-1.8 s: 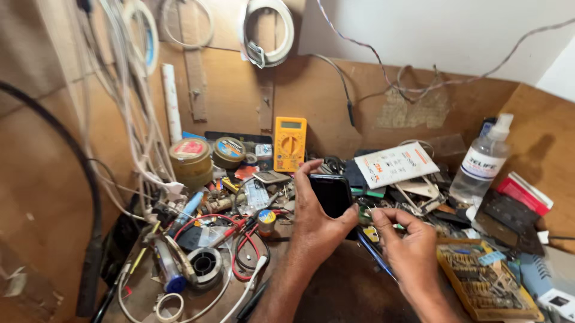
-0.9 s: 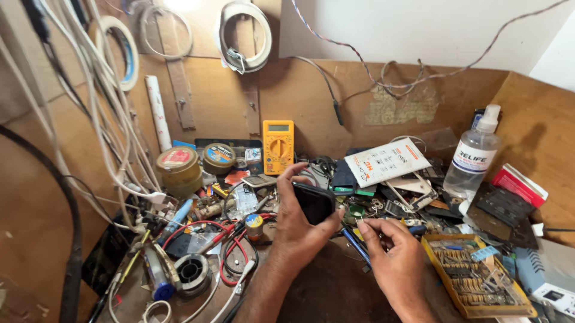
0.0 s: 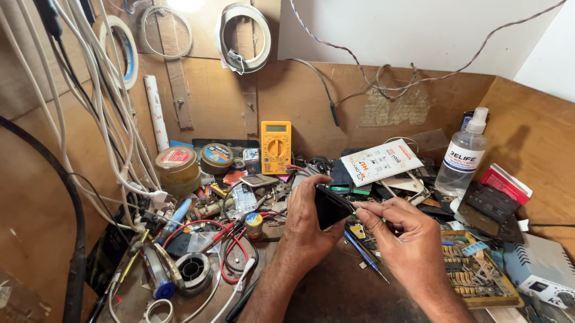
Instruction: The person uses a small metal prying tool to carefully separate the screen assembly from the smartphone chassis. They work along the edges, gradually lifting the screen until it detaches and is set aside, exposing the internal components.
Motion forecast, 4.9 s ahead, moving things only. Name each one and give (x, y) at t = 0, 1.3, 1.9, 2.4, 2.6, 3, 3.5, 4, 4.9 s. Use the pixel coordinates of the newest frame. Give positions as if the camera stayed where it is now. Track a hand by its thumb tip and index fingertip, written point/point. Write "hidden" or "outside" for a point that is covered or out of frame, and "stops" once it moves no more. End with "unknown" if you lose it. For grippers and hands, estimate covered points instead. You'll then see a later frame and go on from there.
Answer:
black smartphone: (332, 205) (345, 205) (359, 209) (363, 214) (361, 215) (350, 206) (346, 202) stops
thin metal prying tool: (377, 216) (372, 199) (402, 217) (409, 246) (414, 248) (402, 259) (387, 217) (369, 199) (370, 194)
left hand: (338, 222)/(327, 179) (344, 222)/(340, 179) (356, 229)/(353, 187) (355, 230)/(366, 188) (352, 231)/(369, 193) (348, 223)/(354, 178) (348, 221)/(345, 173) (345, 220)/(344, 172) (349, 218)/(348, 181)
right hand: (361, 216)/(359, 204) (375, 201)/(372, 208) (394, 220)/(396, 221) (400, 228)/(396, 232) (395, 238)/(395, 238) (397, 237)/(394, 242) (373, 207)/(371, 206) (368, 202)/(368, 200) (370, 199)/(376, 201)

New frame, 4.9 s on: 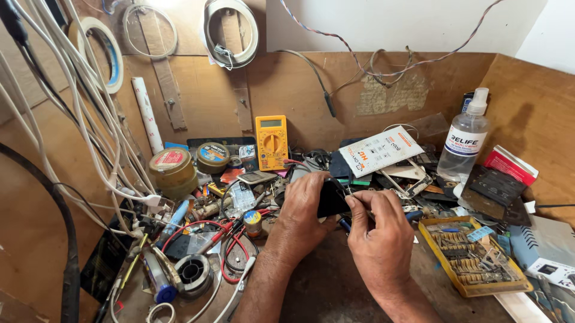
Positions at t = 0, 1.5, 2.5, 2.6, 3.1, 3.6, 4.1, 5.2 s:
black smartphone: (331, 198) (337, 216) (329, 210) (327, 209) (331, 211) (335, 203) (321, 206) (314, 204)
thin metal prying tool: (350, 191) (367, 219) (365, 218) (365, 218) (376, 226) (382, 227) (369, 234) (364, 241)
left hand: (333, 217)/(329, 179) (328, 233)/(342, 185) (325, 231)/(329, 173) (326, 226)/(327, 167) (306, 206)/(308, 158) (319, 193)/(307, 194) (311, 190)/(294, 178) (307, 188)/(293, 176)
right hand: (350, 197)/(357, 199) (366, 222)/(375, 222) (346, 227)/(359, 213) (331, 219)/(350, 207) (348, 216)/(359, 219) (352, 218)/(363, 221) (342, 228)/(345, 215) (345, 228)/(344, 215)

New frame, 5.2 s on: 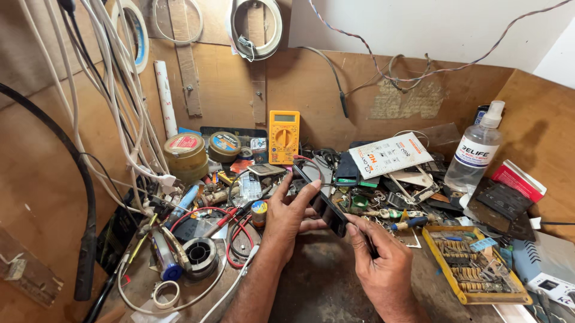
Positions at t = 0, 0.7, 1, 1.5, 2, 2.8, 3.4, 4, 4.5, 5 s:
thin metal prying tool: (369, 242) (366, 243) (366, 244) (372, 242) (371, 244) (358, 244) (360, 244) (374, 235) (355, 221) (356, 222)
left hand: (315, 185)/(301, 173) (320, 193)/(296, 168) (320, 193)/(294, 170) (317, 187)/(295, 180) (323, 191)/(299, 182) (326, 198)/(300, 178) (331, 199)/(301, 176) (315, 186)/(299, 176) (316, 188)/(289, 177) (317, 191)/(279, 180)
right hand: (350, 227)/(351, 215) (348, 230)/(348, 218) (349, 230)/(351, 217) (355, 224)/(356, 213) (352, 225)/(355, 211) (345, 238)/(347, 216) (348, 241)/(350, 218) (362, 222)/(357, 217) (355, 227)/(351, 228) (354, 226)/(356, 229)

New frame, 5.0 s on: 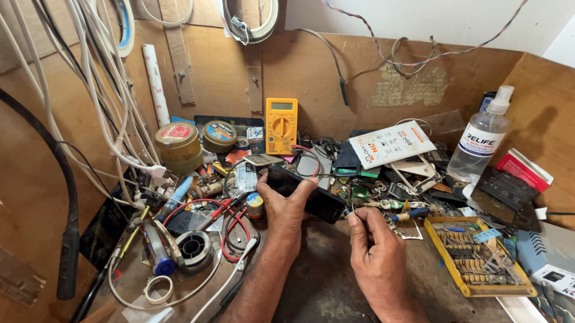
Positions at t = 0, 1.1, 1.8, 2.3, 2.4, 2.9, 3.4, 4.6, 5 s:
thin metal prying tool: (354, 212) (357, 211) (357, 217) (356, 217) (356, 215) (356, 219) (359, 224) (359, 225) (363, 259)
left hand: (313, 180)/(275, 169) (320, 183)/(276, 169) (322, 186)/(280, 167) (324, 189)/(285, 162) (324, 187)/(288, 160) (322, 191)/(285, 163) (326, 204)/(292, 160) (324, 200)/(288, 165) (322, 199)/(286, 168)
right hand: (352, 216)/(354, 219) (354, 218)/(358, 221) (359, 218)/(354, 228) (356, 224)/(362, 226) (354, 220)/(359, 224) (353, 221)/(347, 228) stops

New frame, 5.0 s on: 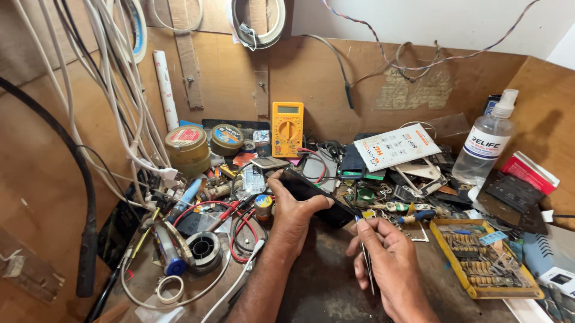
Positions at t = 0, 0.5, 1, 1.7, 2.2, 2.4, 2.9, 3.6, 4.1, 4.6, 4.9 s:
thin metal prying tool: (367, 260) (355, 258) (372, 246) (357, 205) (352, 203) (350, 204) (353, 204) (352, 205) (352, 206) (363, 211) (353, 201)
right hand: (363, 226)/(353, 231) (367, 230)/(355, 230) (373, 230)/(370, 234) (356, 208)/(354, 203) (352, 209)/(354, 201) (350, 208)/(353, 199) (354, 206)/(355, 208) (352, 205)/(356, 208) (355, 211)/(358, 206) (367, 215)/(366, 212) (357, 209)/(355, 205)

